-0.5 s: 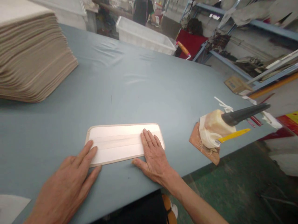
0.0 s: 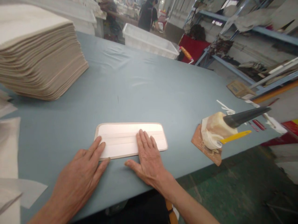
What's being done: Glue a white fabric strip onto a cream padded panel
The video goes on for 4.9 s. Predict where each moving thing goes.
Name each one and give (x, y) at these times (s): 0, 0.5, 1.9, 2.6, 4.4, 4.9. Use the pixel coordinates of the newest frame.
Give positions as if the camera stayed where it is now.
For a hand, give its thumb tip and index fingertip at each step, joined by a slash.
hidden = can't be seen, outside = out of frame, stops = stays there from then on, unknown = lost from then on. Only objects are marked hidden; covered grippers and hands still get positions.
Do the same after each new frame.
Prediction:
cream padded panel with white fabric strip: (131, 139) (131, 139) (131, 139) (131, 139) (132, 154) (111, 169)
left hand: (102, 164)/(105, 160) (103, 156)/(103, 144) (122, 157)/(107, 135) (116, 162)/(105, 138) unknown
right hand: (127, 160)/(140, 134) (146, 151)/(157, 132) (154, 146)/(156, 133) (152, 145)/(156, 131) (134, 138)/(134, 137) (109, 143)/(116, 146)

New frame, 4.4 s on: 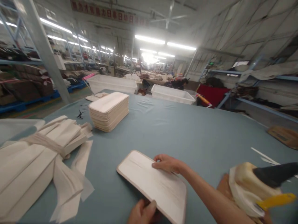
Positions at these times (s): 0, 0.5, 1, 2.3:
cream padded panel with white fabric strip: (151, 183) (136, 188) (117, 122) (110, 100)
right hand: (154, 168)/(154, 167) (138, 165)/(140, 171) (133, 106)/(138, 114) unknown

